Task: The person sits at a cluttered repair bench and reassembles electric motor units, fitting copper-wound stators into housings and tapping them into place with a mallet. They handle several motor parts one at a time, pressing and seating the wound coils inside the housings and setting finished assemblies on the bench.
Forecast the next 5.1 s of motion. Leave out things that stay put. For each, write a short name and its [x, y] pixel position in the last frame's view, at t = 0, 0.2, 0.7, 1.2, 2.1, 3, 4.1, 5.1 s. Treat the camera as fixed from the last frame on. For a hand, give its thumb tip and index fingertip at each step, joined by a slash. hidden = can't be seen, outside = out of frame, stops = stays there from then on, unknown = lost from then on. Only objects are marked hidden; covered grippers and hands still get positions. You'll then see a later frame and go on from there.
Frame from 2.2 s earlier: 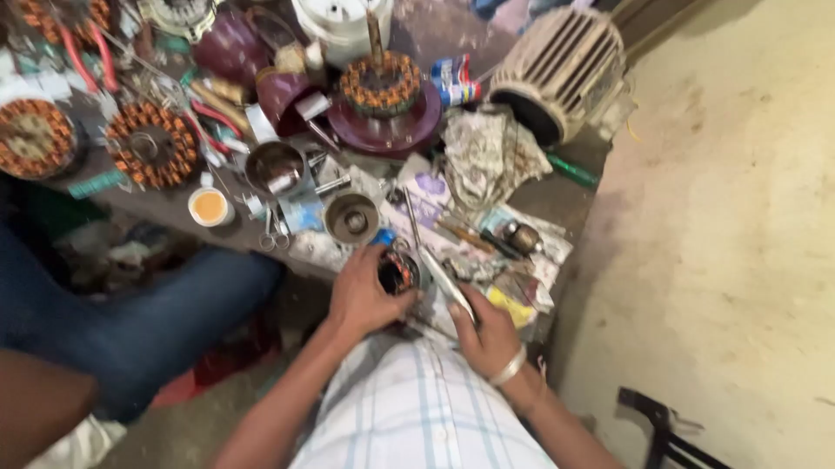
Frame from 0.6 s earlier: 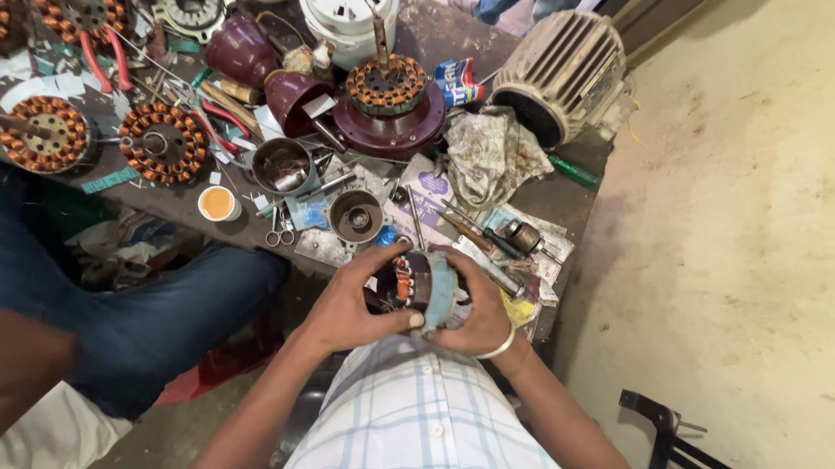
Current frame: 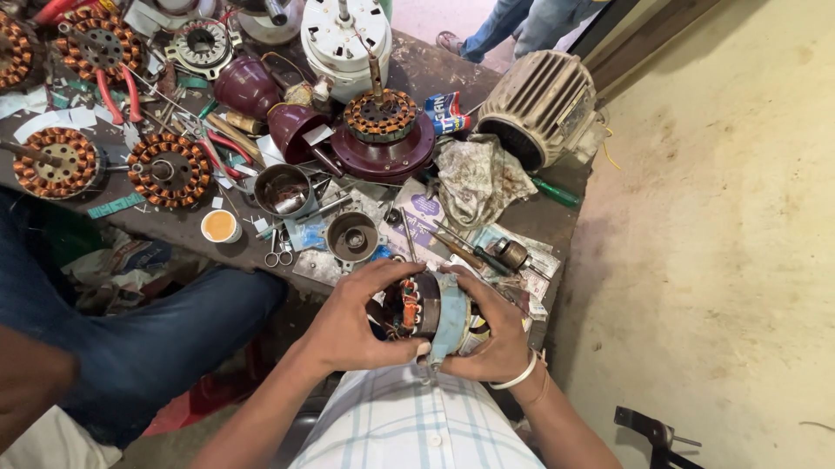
small copper-wound stator in blue-grey housing: [429, 313] [429, 316] [431, 324] [442, 299] [440, 280] [431, 277] [411, 319] [400, 309]
left hand: [417, 350]/[420, 267] [419, 353]/[423, 270] [415, 366]/[413, 282] [415, 365]/[413, 248] [407, 275]/[419, 244] [396, 270]/[404, 245] [397, 332]/[393, 300] [386, 337]/[370, 300]
right hand: [437, 357]/[456, 276] [439, 361]/[457, 279] [442, 368]/[458, 285] [459, 348]/[465, 258] [459, 301]/[447, 254] [444, 301]/[445, 261] [405, 332]/[420, 285] [391, 332]/[407, 282]

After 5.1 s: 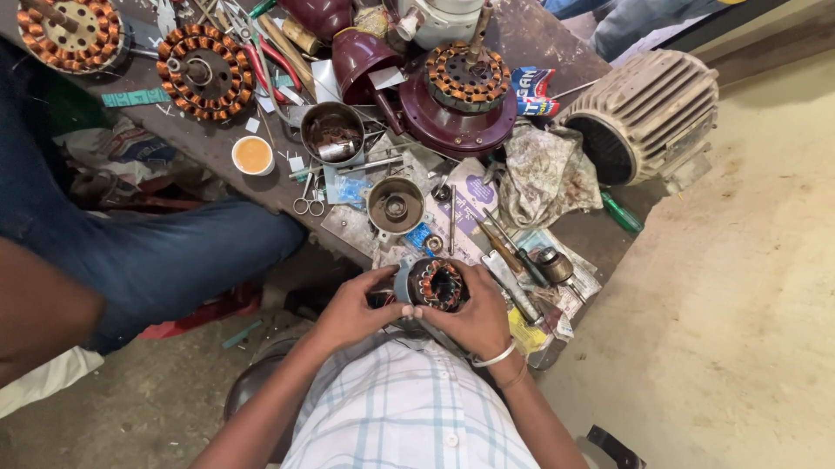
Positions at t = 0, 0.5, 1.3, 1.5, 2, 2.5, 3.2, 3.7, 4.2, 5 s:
small copper-wound stator in blue-grey housing: [429, 287] [410, 285] [405, 291] [416, 300] [422, 287] [416, 283] [418, 286] [435, 286] stops
thin steel rod punch: [453, 221] [453, 221] [453, 221] [453, 221] [457, 214] [466, 230] [444, 264] [433, 254] [436, 259] [449, 257]
left hand: [407, 310]/[396, 266] [385, 311]/[390, 293] [423, 315]/[400, 262] [432, 309]/[421, 269] [437, 291]/[424, 259] [439, 294]/[421, 253] [423, 275]/[420, 258] [414, 267]/[418, 258] [415, 267]/[418, 260] [421, 269]/[424, 257]
right hand: [418, 311]/[446, 263] [400, 310]/[429, 253] [453, 288]/[455, 263] [449, 239]/[463, 231] [451, 216]/[462, 212] [457, 231]/[461, 215] [436, 277]/[433, 255] [489, 300]/[508, 283] [513, 302]/[527, 279] [495, 320]/[511, 264]

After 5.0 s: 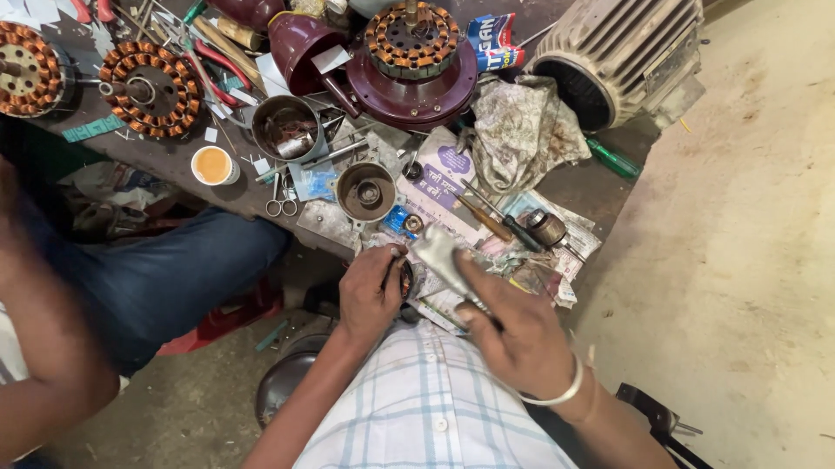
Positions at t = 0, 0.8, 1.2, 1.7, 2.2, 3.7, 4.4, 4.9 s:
heavy steel wrench: [455, 275] [462, 264] [428, 279] [465, 275] [438, 270] [489, 251] stops
thin steel rod punch: [398, 253] [398, 257] [397, 255] [398, 256] hidden [363, 219] [375, 228] [414, 256]
left hand: [396, 262]/[396, 249] [397, 263]/[398, 253] [395, 266]/[395, 250] [398, 264]/[397, 250] [403, 273]/[407, 255] [380, 230]/[384, 224] [385, 240]/[393, 238] [412, 266]/[414, 256]
right hand: [461, 309]/[464, 250] [472, 309]/[465, 255] [450, 318]/[428, 275] [463, 308]/[465, 264] [448, 304]/[429, 256] [407, 305]/[405, 237] [420, 295]/[402, 234] [422, 293]/[421, 251]

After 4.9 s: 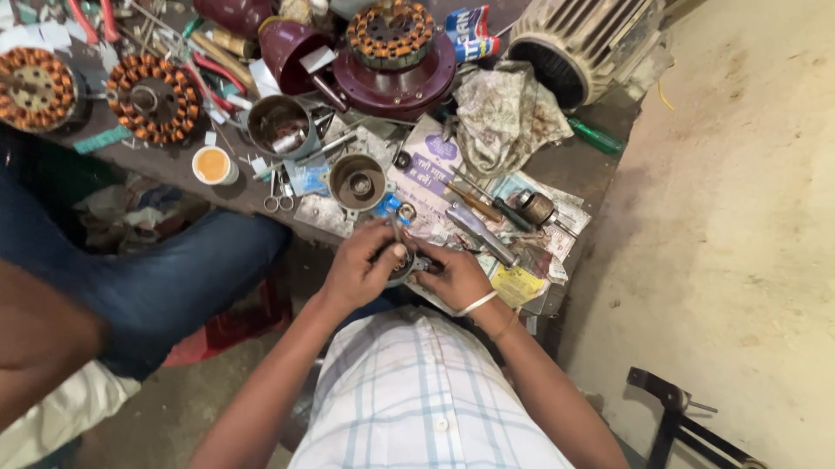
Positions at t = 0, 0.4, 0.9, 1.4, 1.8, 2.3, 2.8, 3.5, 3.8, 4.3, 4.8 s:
small copper-wound stator in blue-grey housing: [399, 262] [418, 271] hidden hidden hidden hidden hidden hidden hidden hidden hidden
heavy steel wrench: [481, 236] [481, 236] [485, 233] [480, 289] [498, 302] [535, 301] [522, 309] [513, 306] [520, 309] [443, 282] [496, 275]
thin steel rod punch: [398, 236] [420, 252] [425, 258] [437, 279] [438, 270] [440, 259] [438, 264] [431, 263] [437, 259] [439, 254] [442, 248]
left hand: [399, 248]/[402, 239] [416, 265]/[420, 249] [422, 268]/[423, 257] [433, 282]/[440, 272] [429, 276]/[438, 263] [436, 265]/[438, 259] [434, 274]/[441, 265] [426, 271]/[425, 265] [431, 274]/[432, 263] [423, 269]/[435, 257] [432, 262]/[436, 253]
right hand: [416, 278]/[411, 237] [427, 284]/[427, 249] [486, 255]/[500, 236] [474, 327]/[493, 282] [474, 342]/[490, 298] [526, 329]/[558, 296] [498, 336]/[525, 303] [492, 332]/[526, 299] [504, 336]/[535, 304] [461, 336]/[463, 288] [479, 309]/[498, 265]

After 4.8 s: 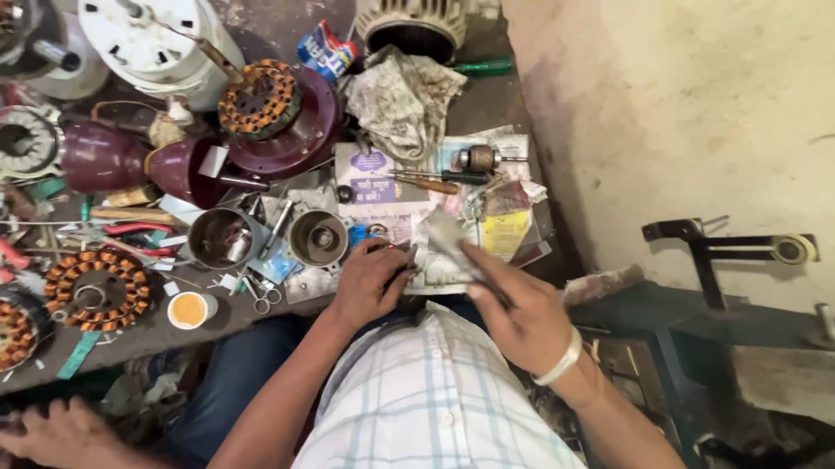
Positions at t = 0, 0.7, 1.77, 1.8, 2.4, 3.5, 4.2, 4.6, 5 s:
small copper-wound stator in blue-grey housing: hidden [381, 282] [367, 284] stops
heavy steel wrench: [462, 254] [448, 224] [436, 231] [436, 231] [436, 231] [368, 222] [260, 221] [347, 230] [305, 287]
thin steel rod punch: [411, 255] [353, 245] [308, 323] [307, 324] [270, 312] [301, 262] [303, 262] [314, 292] [331, 288]
left hand: [409, 272]/[408, 263] [371, 259]/[375, 255] [316, 325]/[330, 311] [316, 326]/[330, 314] [289, 313]/[298, 303] [308, 271]/[296, 255] [307, 271]/[308, 256] [312, 303]/[308, 289] [335, 306]/[324, 291]
right hand: [463, 292]/[456, 245] [452, 253]/[446, 218] [377, 321]/[362, 259] [378, 319]/[363, 258] [374, 322]/[372, 244] [379, 244]/[381, 218] [293, 252]/[254, 207] [371, 249]/[358, 206] [340, 294]/[313, 243]

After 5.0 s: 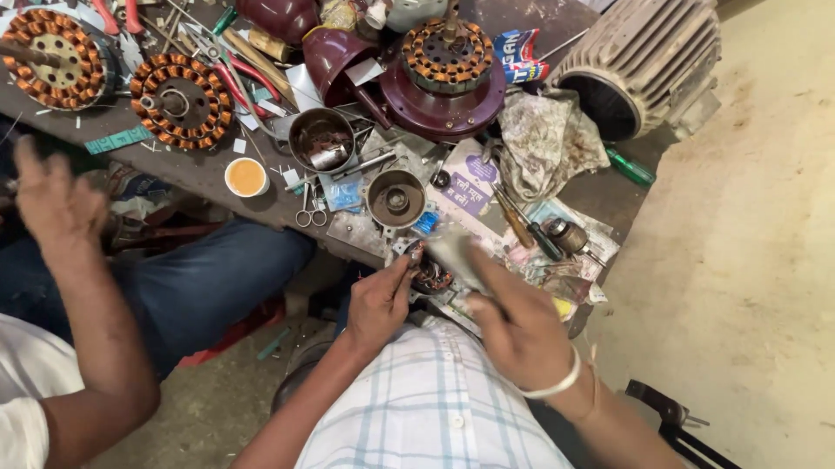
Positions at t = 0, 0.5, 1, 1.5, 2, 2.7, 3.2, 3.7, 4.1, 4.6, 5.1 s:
heavy steel wrench: [463, 267] [469, 249] [532, 279] [525, 314] [513, 310] [571, 299] [591, 259] [554, 274] [498, 283] [524, 291] [508, 282]
thin steel rod punch: [416, 257] [412, 254] [463, 276] [465, 291] [469, 286] [472, 233] [470, 248] [470, 255] [463, 265] [363, 239] [388, 259]
left hand: [409, 274]/[409, 255] [405, 269]/[404, 256] [456, 290]/[462, 280] [452, 298]/[464, 286] [454, 296]/[464, 288] [468, 250]/[467, 236] [464, 259]/[469, 244] [459, 268]/[468, 252] [456, 273]/[463, 260] [382, 250]/[391, 243] [399, 264]/[404, 252]
right hand: [484, 293]/[492, 235] [470, 297]/[461, 239] [533, 310]/[543, 261] [536, 347]/[554, 301] [514, 341]/[510, 297] [567, 327]/[576, 284] [570, 297]/[590, 251] [559, 303]/[584, 257] [495, 304]/[493, 258] [520, 314]/[525, 275] [511, 309]/[516, 266]

